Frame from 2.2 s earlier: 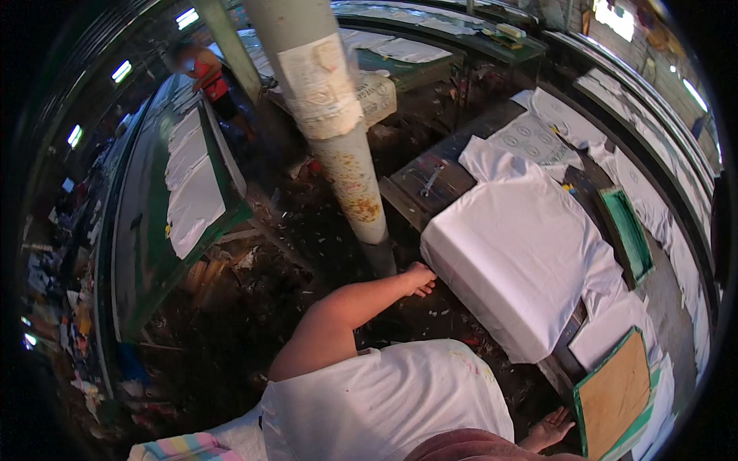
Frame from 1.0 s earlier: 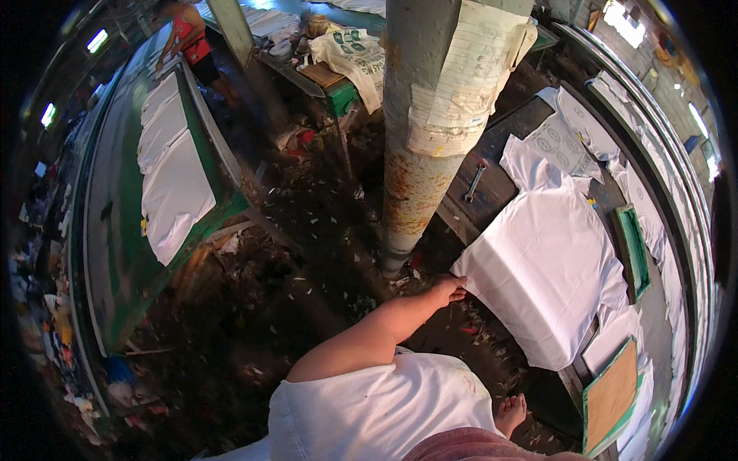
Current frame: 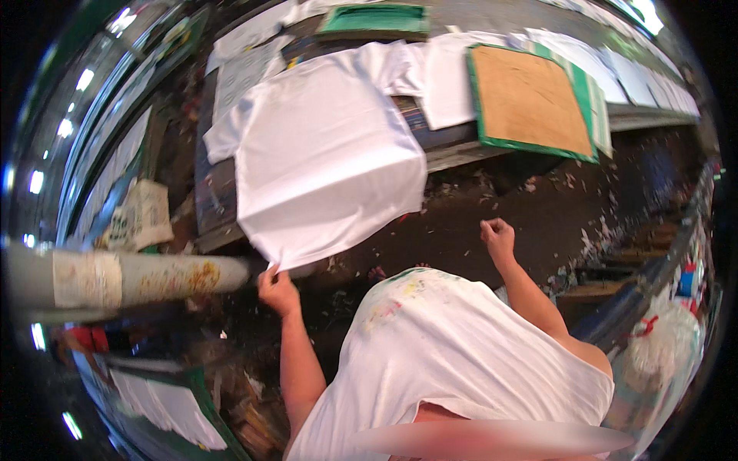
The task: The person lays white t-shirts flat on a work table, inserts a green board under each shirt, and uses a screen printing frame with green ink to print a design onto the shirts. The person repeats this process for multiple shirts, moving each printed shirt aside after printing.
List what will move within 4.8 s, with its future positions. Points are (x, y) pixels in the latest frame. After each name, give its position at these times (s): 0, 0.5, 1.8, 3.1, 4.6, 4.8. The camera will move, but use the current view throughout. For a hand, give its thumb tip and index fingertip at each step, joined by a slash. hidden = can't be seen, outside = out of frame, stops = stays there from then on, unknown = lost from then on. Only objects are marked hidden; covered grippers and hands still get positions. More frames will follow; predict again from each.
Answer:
white t-shirt: (323, 150) (338, 139) (297, 126) (278, 156) (264, 140) (276, 143)
green board with brown underside: (528, 100) (539, 102) (417, 232) (372, 257) hidden hidden
left hand: (280, 270)/(276, 265) (269, 262)/(270, 252) (281, 184)/(276, 201) (297, 238)/(293, 218) (262, 271)/(265, 253) (278, 275)/(280, 255)
right hand: (483, 223)/(483, 224) (534, 148)/(529, 127) (516, 273)/(505, 264) (428, 266)/(430, 252) (340, 142)/(324, 135) (353, 143)/(341, 135)

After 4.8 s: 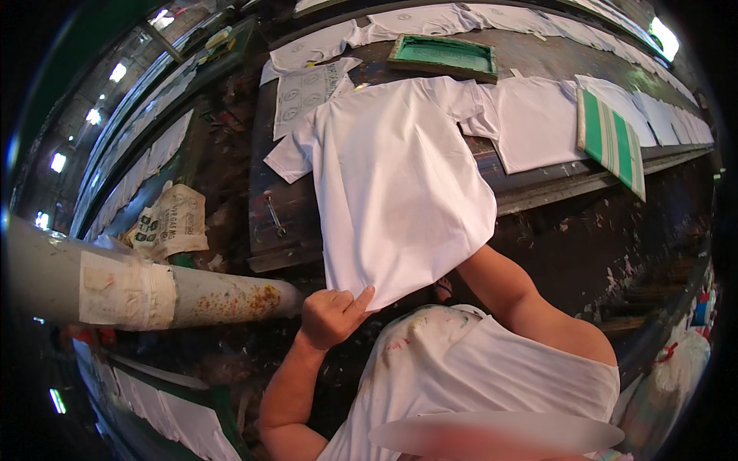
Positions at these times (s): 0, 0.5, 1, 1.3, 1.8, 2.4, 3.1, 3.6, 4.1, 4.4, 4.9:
white t-shirt: (394, 173) (403, 191) (400, 181) (402, 159) (396, 160) (397, 160) (400, 170) (401, 170) (397, 151) (406, 170) (398, 151)
left hand: (363, 307)/(372, 288) (328, 299)/(328, 288) (337, 315)/(342, 303) (318, 246)/(311, 240) (320, 214)/(314, 211) (307, 194)/(301, 191) (307, 124)/(305, 125) (322, 121)/(313, 112) (406, 212)/(409, 174) (411, 140)/(401, 112) (429, 196)/(433, 173)
right hand: (442, 180)/(426, 170) (512, 239)/(500, 229) (515, 272)/(511, 266) (517, 221)/(510, 207) (479, 171)/(488, 157) (498, 172)/(500, 172) (458, 90)/(463, 89) (467, 94)/(468, 91) (471, 152)/(464, 136) (496, 190)/(489, 177) (516, 197)/(518, 191)

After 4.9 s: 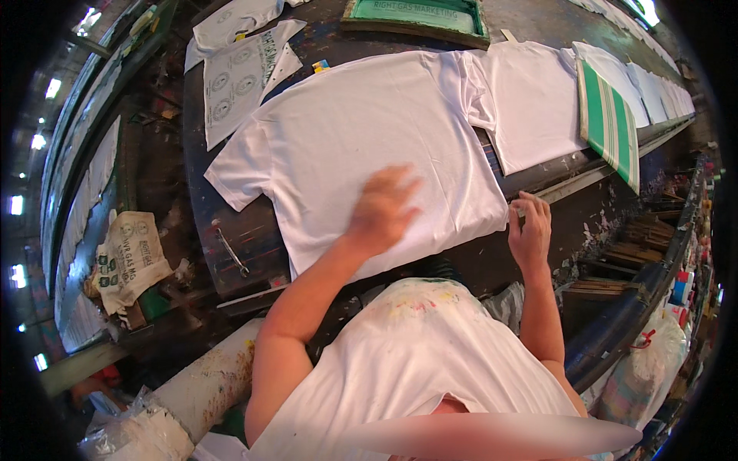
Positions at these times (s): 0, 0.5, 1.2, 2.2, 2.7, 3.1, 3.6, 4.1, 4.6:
white t-shirt: (369, 156) (373, 164) (376, 163) (373, 217) (373, 217) (373, 217) (373, 217) (373, 217) (375, 230)
wooden screen printing frame with green ink: (416, 14) (416, 14) (416, 14) (411, 17) outside (407, 103) (375, 166) (369, 151) (375, 151)
left hand: (413, 213)/(417, 184) (291, 254)/(285, 252) (296, 233)/(282, 210) (455, 128)/(442, 101) (443, 112)/(427, 86) (294, 167)/(285, 149) (301, 222)/(278, 204) (303, 204)/(281, 188) (237, 208)/(224, 209)
right hand: (516, 209)/(519, 203) (486, 178)/(490, 176) (504, 192)/(504, 187) (475, 30)/(484, 18) (511, 17)/outside (534, 124)/(544, 94) (474, 160)/(477, 127) (471, 145)/(471, 115) (484, 128)/(483, 114)

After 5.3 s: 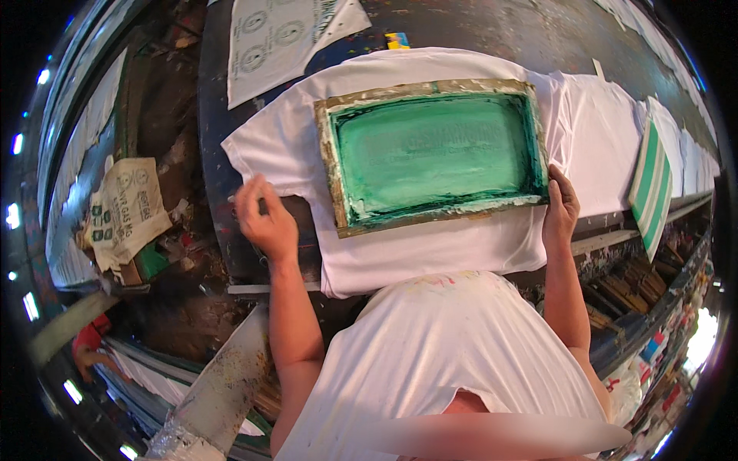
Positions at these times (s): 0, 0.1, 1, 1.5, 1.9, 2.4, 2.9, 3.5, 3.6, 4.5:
left hand: (270, 185)/(250, 173) (319, 196)/(299, 179) (333, 201)/(315, 171) (340, 198)/(315, 173) (345, 197)/(323, 170) (346, 199)/(323, 172) (345, 201)/(321, 172) (246, 170)/(219, 164) (248, 168)/(221, 161) (243, 182)/(245, 180)
right hand: (554, 182)/(552, 167) (552, 183)/(549, 168) (535, 190)/(533, 172) (541, 191)/(538, 173) (544, 192)/(541, 173) (545, 192)/(542, 174) (545, 192)/(542, 175) (564, 182)/(558, 171) (565, 182)/(560, 171) (574, 183)/(568, 170)

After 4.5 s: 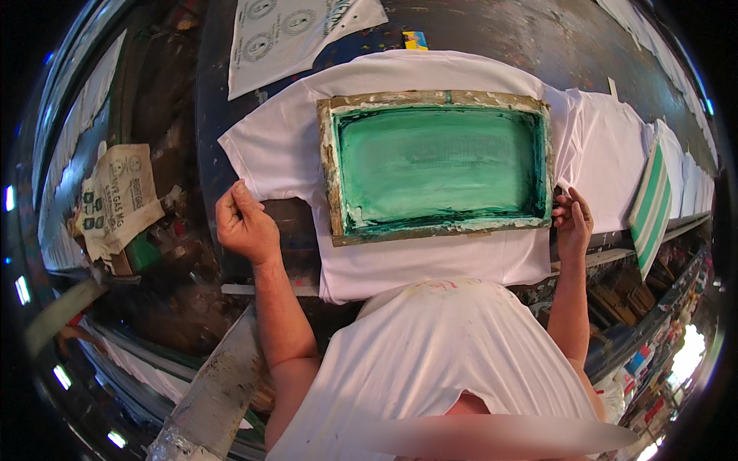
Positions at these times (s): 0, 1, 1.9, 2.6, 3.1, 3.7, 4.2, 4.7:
wooden screen printing frame with green ink: (438, 166) (438, 166) (448, 161) (443, 161) (439, 160) (445, 149) (452, 145) (436, 160)
left hand: (237, 183)/(239, 180) (252, 191)/(265, 192) (329, 195)/(304, 165) (325, 199)/(302, 163) (339, 193)/(316, 162) (246, 177)/(215, 165) (250, 178)/(230, 162) (293, 189)/(275, 170)
right hand: (576, 202)/(571, 188) (579, 199)/(573, 184) (545, 221)/(549, 203) (528, 224)/(537, 197) (537, 220)/(543, 192) (555, 210)/(552, 190) (561, 210)/(557, 190) (547, 216)/(545, 195)

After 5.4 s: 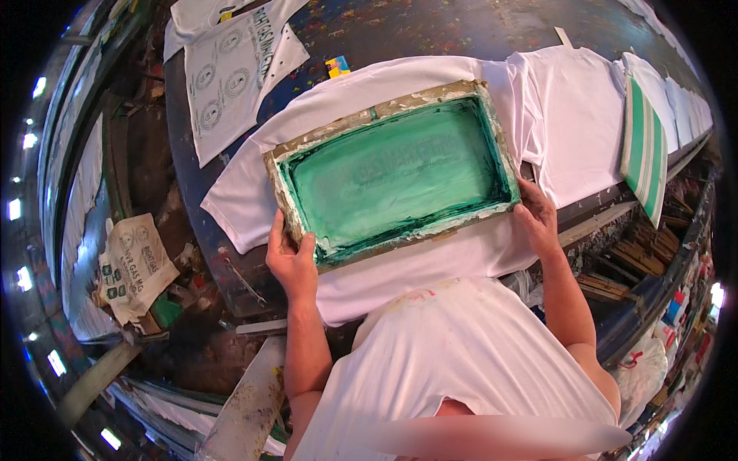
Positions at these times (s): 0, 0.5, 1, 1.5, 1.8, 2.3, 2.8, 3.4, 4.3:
white t-shirt: (413, 260) (413, 260) (388, 269) (392, 269) (399, 269) (403, 265) (408, 263) (410, 259) (415, 260)
wooden screen printing frame with green ink: (393, 175) (394, 177) (408, 159) (408, 159) (406, 164) (405, 162) (400, 168) (396, 171) (393, 172)
left hand: (310, 235)/(282, 210) (313, 231)/(286, 208) (239, 242)/(236, 235) (243, 258)/(250, 251) (241, 256)/(250, 249) (246, 251)/(255, 248) (247, 249)/(254, 247) (245, 249)/(252, 248) (313, 233)/(283, 210)
right hand: (517, 207)/(515, 177) (521, 206)/(521, 177) (529, 197)/(526, 169) (529, 197)/(526, 170) (526, 198)/(526, 170) (526, 197)/(525, 169) (522, 198)/(520, 170) stops

